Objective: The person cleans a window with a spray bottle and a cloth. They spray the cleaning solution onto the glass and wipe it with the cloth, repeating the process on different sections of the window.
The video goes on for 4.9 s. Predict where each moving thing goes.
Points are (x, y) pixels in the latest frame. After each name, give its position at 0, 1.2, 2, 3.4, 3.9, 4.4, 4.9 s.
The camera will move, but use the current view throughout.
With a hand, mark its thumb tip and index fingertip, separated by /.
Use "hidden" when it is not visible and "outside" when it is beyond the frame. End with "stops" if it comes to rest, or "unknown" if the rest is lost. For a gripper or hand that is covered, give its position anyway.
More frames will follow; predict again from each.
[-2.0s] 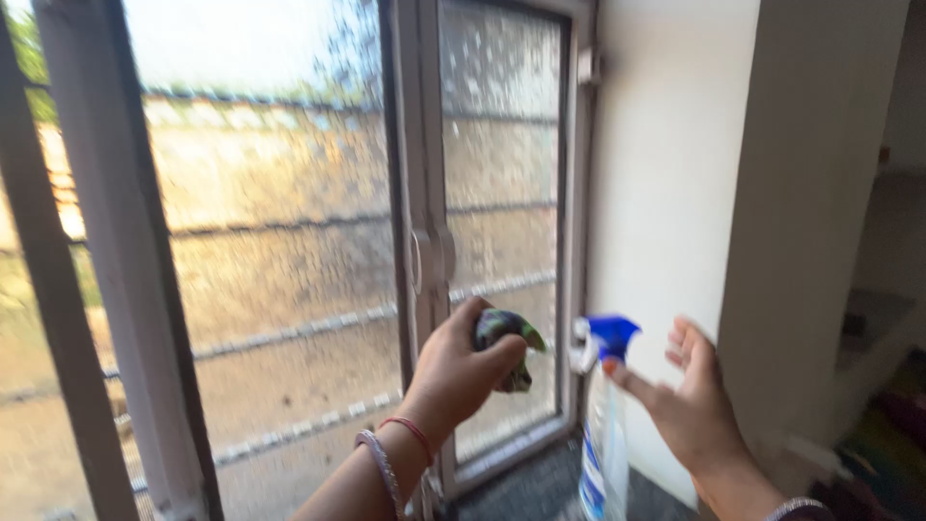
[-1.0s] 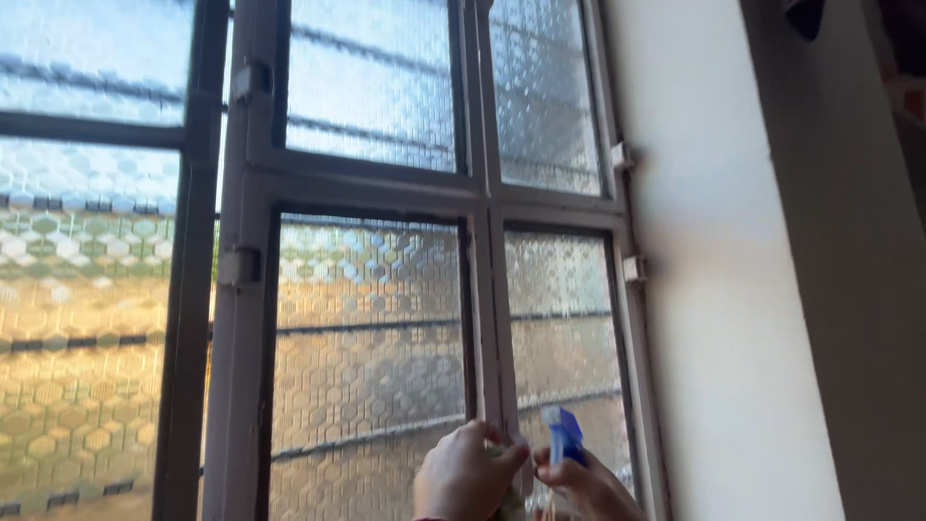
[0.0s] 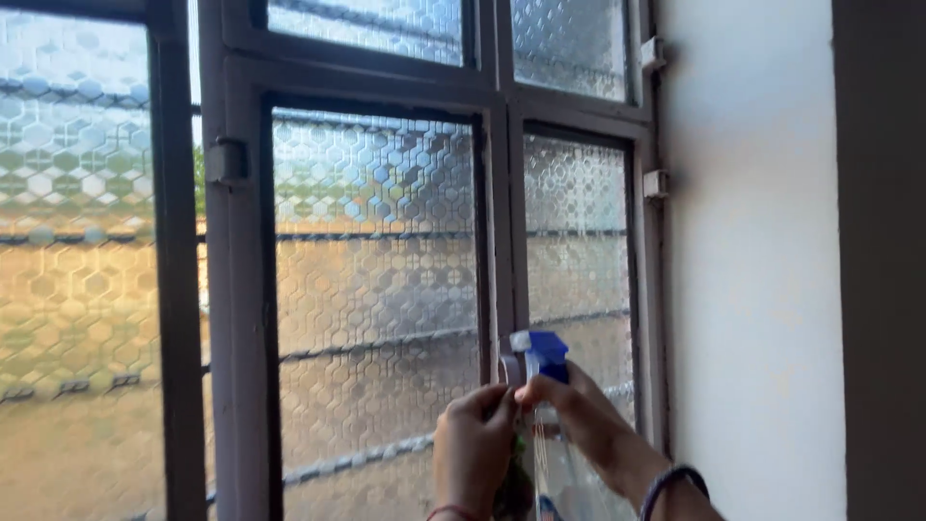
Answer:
clear spray bottle with blue trigger head: (550, 449) (581, 514) outside outside outside outside outside
patterned cloth with green edging: (515, 478) outside outside outside outside outside outside
framed frosted glass window panel: (582, 318) (582, 318) (582, 318) (590, 471) (669, 370) (743, 362) (774, 217)
framed frosted glass window panel: (379, 318) (379, 318) (379, 318) outside (295, 500) outside (43, 431)
left hand: (511, 390)/(509, 386) (458, 396)/(455, 398) (469, 418)/(477, 430) outside outside outside (348, 447)/(315, 431)
right hand: (526, 390)/(525, 377) (519, 419)/(499, 384) (534, 459)/(505, 430) outside/(517, 488) outside/(720, 486) outside (709, 513)/(709, 447)

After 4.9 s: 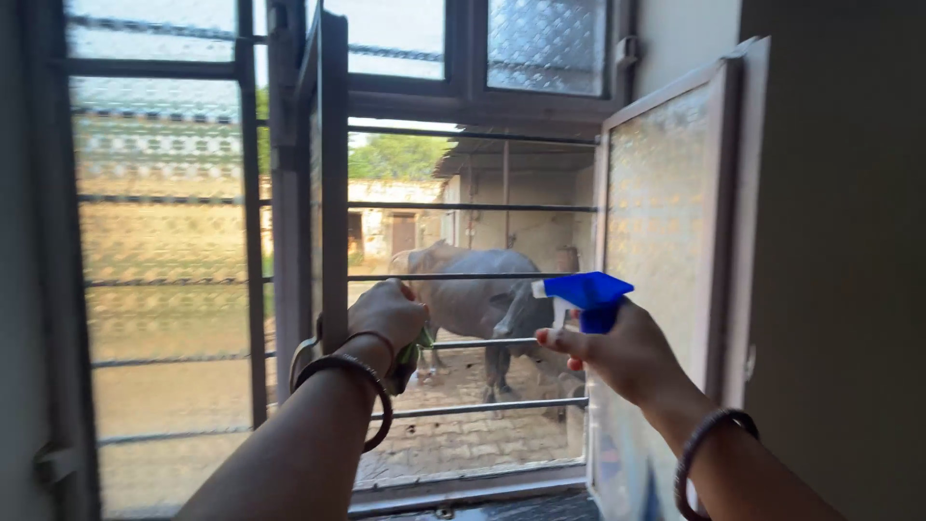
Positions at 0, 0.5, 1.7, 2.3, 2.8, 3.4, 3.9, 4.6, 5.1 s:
clear spray bottle with blue trigger head: (615, 412) (529, 385) (855, 223) outside (881, 218) (876, 236) (843, 282) (838, 254) (822, 271)
patterned cloth with green edging: (409, 359) (338, 322) (625, 178) (665, 128) (773, 131) (726, 153) (717, 271) (685, 167) (675, 245)
framed frosted glass window panel: (663, 297) (663, 297) (663, 297) (663, 297) (663, 297) (645, 189) (633, 208) (644, 184) (628, 190)
framed frosted glass window panel: (321, 275) (232, 257) (307, 123) hidden hidden hidden hidden hidden hidden
left hand: (422, 310)/(409, 303) (370, 257)/(360, 262) (588, 129)/(621, 137) (686, 113)/(707, 120) (798, 154)/(808, 112) (730, 147)/(709, 121) (745, 278)/(736, 238) (717, 161)/(680, 135) (703, 259)/(680, 219)
right hand: (540, 333)/(572, 324) (501, 305)/(513, 301) (797, 132)/(817, 173) (919, 152)/outside (835, 160)/(849, 165) (835, 182)/(849, 179) (830, 202)/(832, 195) (817, 201)/(819, 194) (808, 187)/(814, 182)

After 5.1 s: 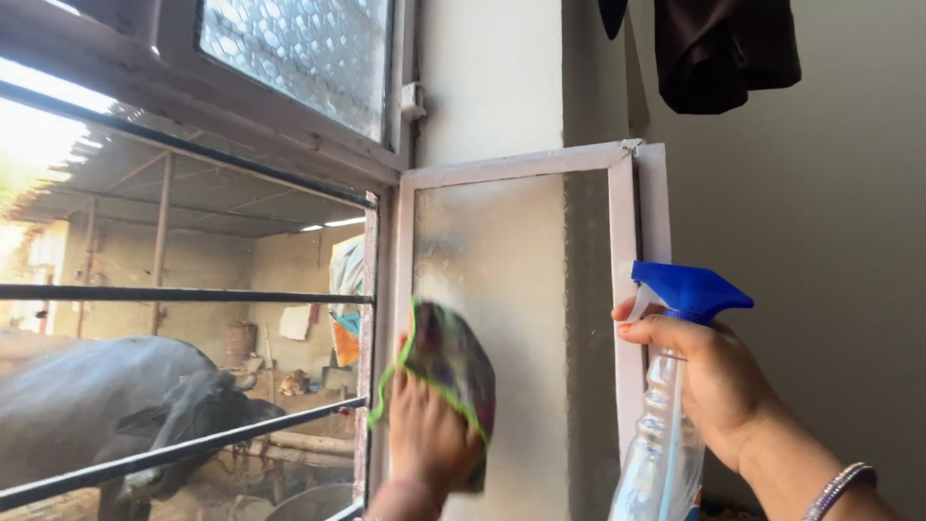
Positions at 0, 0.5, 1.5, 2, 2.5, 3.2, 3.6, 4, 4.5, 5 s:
clear spray bottle with blue trigger head: (663, 441) (660, 436) (673, 508) outside outside outside outside outside outside outside
patterned cloth with green edging: (441, 376) (463, 328) (462, 428) (410, 378) (406, 446) outside (424, 488) (569, 457) outside (428, 465)
framed frosted glass window panel: (512, 362) (508, 362) (503, 389) (506, 388) (506, 396) (532, 440) (522, 435) (526, 437) (527, 434) (522, 411)
left hand: (477, 397)/(444, 339) (498, 345)/(460, 304) (474, 432)/(454, 370) (417, 364)/(408, 356) (409, 438)/(406, 435) outside (465, 497)/(434, 471) (640, 517)/(599, 438) outside (450, 468)/(426, 439)
right hand: (632, 328)/(621, 318) (627, 334)/(619, 326) (618, 427)/(623, 410) (627, 439)/(621, 424) (640, 482)/(627, 456) outside outside outside outside outside

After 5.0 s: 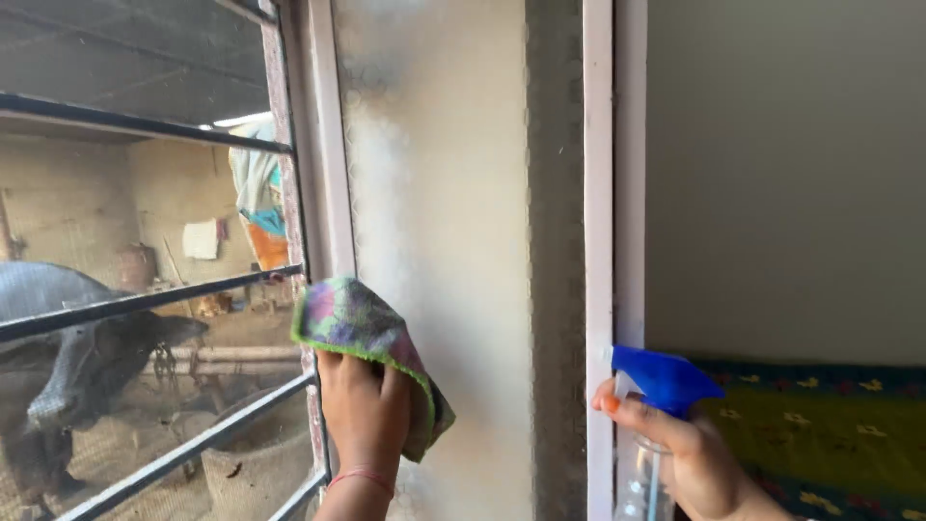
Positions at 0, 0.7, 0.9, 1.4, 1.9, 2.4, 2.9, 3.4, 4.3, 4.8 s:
clear spray bottle with blue trigger head: (647, 478) (640, 510) (633, 510) (635, 508) (623, 520) outside outside outside outside (635, 479)
patterned cloth with green edging: (373, 347) (367, 348) (365, 363) (377, 399) (402, 447) (523, 349) (496, 503) (385, 367) (368, 467) (354, 419)
framed frosted glass window panel: (470, 282) (474, 298) (469, 301) (480, 304) (476, 314) (478, 319) (481, 304) (497, 314) (474, 336) (475, 281)
left hand: (396, 347)/(369, 323) (366, 335)/(354, 326) (365, 346)/(352, 328) (375, 389)/(368, 375) (437, 456)/(403, 404) (558, 356)/(546, 300) outside/(517, 465) (394, 358)/(362, 340) (370, 458)/(361, 440) (357, 407)/(324, 382)
right hand: (623, 396)/(610, 388) (587, 420)/(601, 380) (589, 416)/(625, 367) (593, 411)/(601, 398) (601, 440)/(604, 423) (609, 457)/(606, 423) (616, 477)/(617, 462) (625, 496)/(632, 463) (601, 501)/(602, 473) (617, 442)/(623, 380)

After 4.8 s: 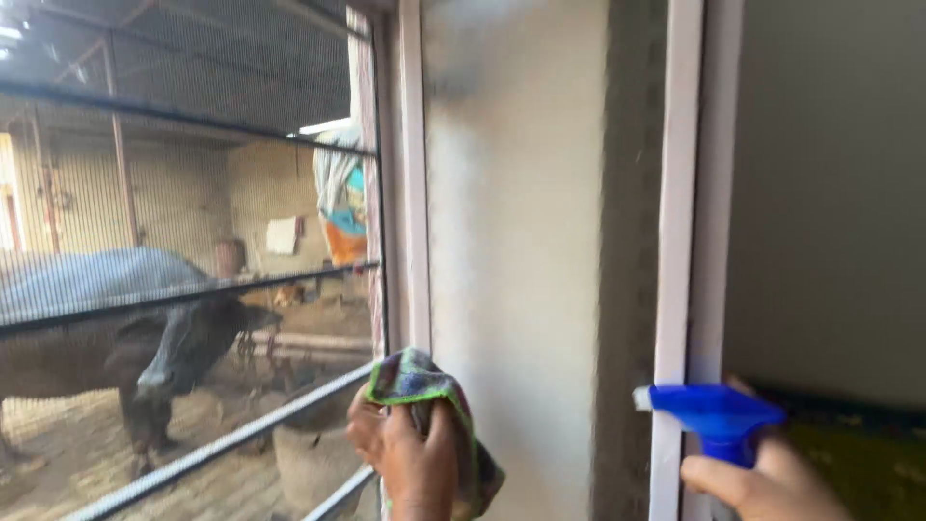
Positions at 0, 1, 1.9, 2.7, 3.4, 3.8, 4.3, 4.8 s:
clear spray bottle with blue trigger head: (719, 499) (837, 22) (888, 132) (822, 221) (823, 287) (795, 305) (793, 333) (793, 345)
patterned cloth with green edging: (434, 412) outside (493, 19) outside (470, 225) (489, 109) (589, 227) (422, 88)
framed frosted glass window panel: (547, 289) (573, 66) (593, 147) (564, 187) (572, 261) (570, 272) (563, 289) (557, 261)
left hand: (437, 401)/(409, 375) (479, 7)/outside (534, 41)/outside (544, 19)/outside (540, 266)/(493, 190) (575, 153)/(515, 74) (655, 279)/(635, 193) (493, 131)/(463, 70)
right hand: (698, 458)/(703, 396) outside outside/(789, 53) (790, 35)/(727, 104) (758, 108)/(715, 130) (737, 122)/(697, 135) (745, 129)/(709, 132) (742, 199)/(706, 200)

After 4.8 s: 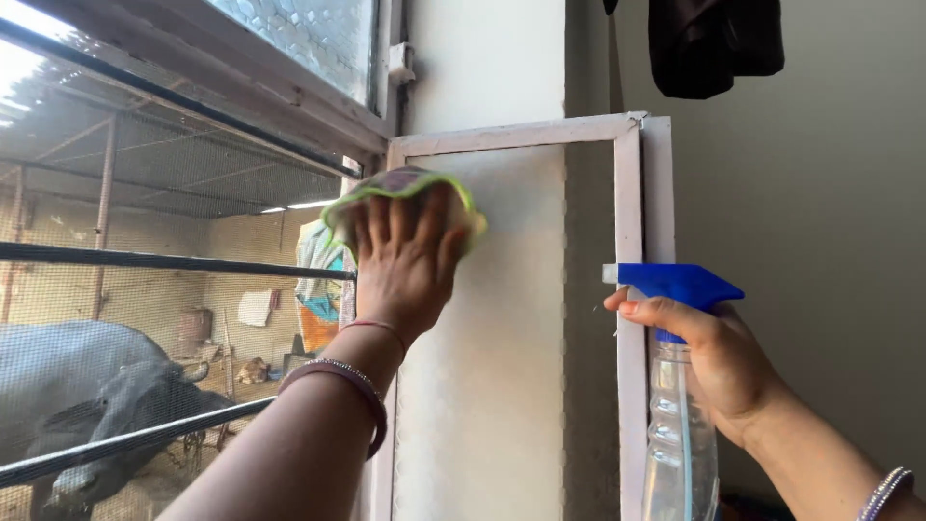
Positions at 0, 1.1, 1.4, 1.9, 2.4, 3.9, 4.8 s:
clear spray bottle with blue trigger head: (677, 420) (666, 508) outside outside outside outside outside
patterned cloth with green edging: (405, 205) (378, 419) outside (392, 424) (396, 378) (529, 360) (426, 464)
framed frosted glass window panel: (506, 347) (501, 378) (503, 386) (517, 357) (522, 392) (523, 385) (513, 396)
left hand: (459, 240)/(438, 193) (398, 422)/(390, 414) outside/(375, 505) (423, 434)/(386, 410) (417, 368)/(412, 362) (589, 367)/(561, 305) (443, 479)/(398, 428)
right hand: (636, 307)/(616, 304) (627, 403)/(611, 388) (626, 448)/(616, 431) (643, 476)/(630, 453) (652, 491)/(635, 473) outside/(642, 500) outside

